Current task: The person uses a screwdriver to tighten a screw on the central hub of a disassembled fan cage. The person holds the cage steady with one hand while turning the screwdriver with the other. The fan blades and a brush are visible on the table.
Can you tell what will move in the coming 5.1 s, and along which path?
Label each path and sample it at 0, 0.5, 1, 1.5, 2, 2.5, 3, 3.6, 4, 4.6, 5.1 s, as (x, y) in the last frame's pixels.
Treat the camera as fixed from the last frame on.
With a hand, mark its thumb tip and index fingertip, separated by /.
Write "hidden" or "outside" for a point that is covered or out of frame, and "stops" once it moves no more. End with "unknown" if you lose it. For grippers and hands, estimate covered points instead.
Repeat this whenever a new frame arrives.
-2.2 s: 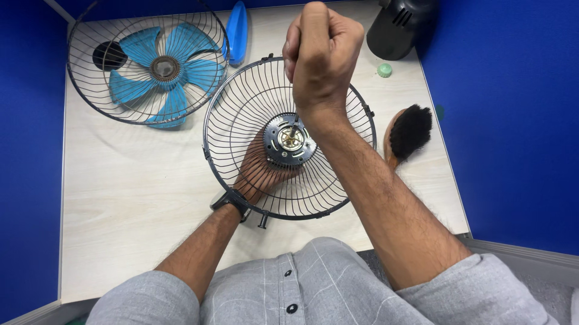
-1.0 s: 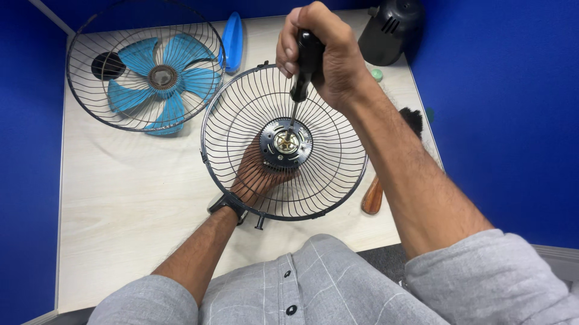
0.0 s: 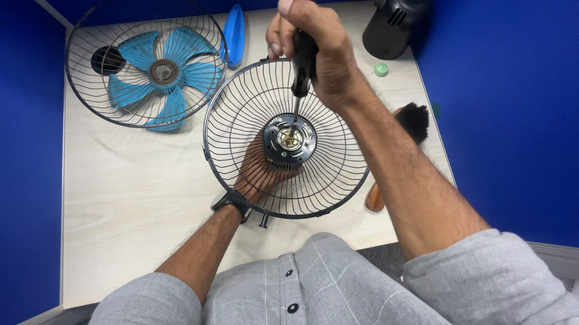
black-handled screwdriver: (301, 77) (295, 87) (310, 76) (322, 76) (330, 77) (323, 79) (305, 73) (324, 78) (314, 82) (307, 74) (409, 17)
right hand: (290, 9)/(288, 54) (263, 16)/(281, 64) (293, 4)/(288, 45) (316, 70)/(312, 31) (320, 73)/(327, 50) (320, 70)/(319, 41) (287, 65)/(299, 45) (296, 64)/(314, 10) (316, 83)/(313, 61) (292, 56)/(316, 46) (427, 29)/(399, 21)

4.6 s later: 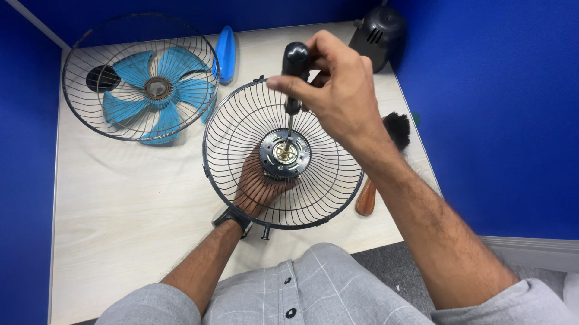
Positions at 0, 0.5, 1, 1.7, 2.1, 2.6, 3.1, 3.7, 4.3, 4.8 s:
black-handled screwdriver: (293, 90) (387, 35) (394, 23) (398, 19) (383, 24) (339, 60) (316, 96) (313, 99) (307, 101) (294, 101)
right hand: (278, 75)/(300, 65) (404, 45)/(378, 39) (401, 30)/(380, 22) (406, 14)/(393, 5) (388, 15)/(366, 24) (397, 13)/(379, 25) (317, 81)/(328, 54) (316, 83)/(325, 57) (307, 95)/(305, 64) (311, 83)/(280, 67)

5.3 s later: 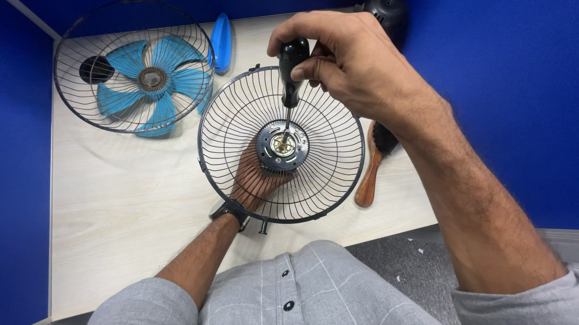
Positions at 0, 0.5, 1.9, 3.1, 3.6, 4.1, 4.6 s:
black-handled screwdriver: (290, 86) (281, 84) (290, 81) (299, 85) (298, 96) (292, 99) (299, 97)
wire fan cage with metal motor hub: (282, 145) (282, 144) (281, 146) (272, 146) (269, 140) (273, 146) (276, 151)
left hand: (302, 177)/(279, 137) (303, 175)/(282, 136) (303, 178)/(279, 137) (283, 171)/(256, 117) (292, 171)/(255, 114) (292, 179)/(260, 117) (298, 185)/(271, 122)
right hand: (294, 62)/(275, 46) (254, 69)/(278, 40) (276, 57)/(286, 34) (291, 61)/(300, 40) (296, 93)/(292, 78) (286, 94)/(277, 73) (283, 88)/(291, 68)

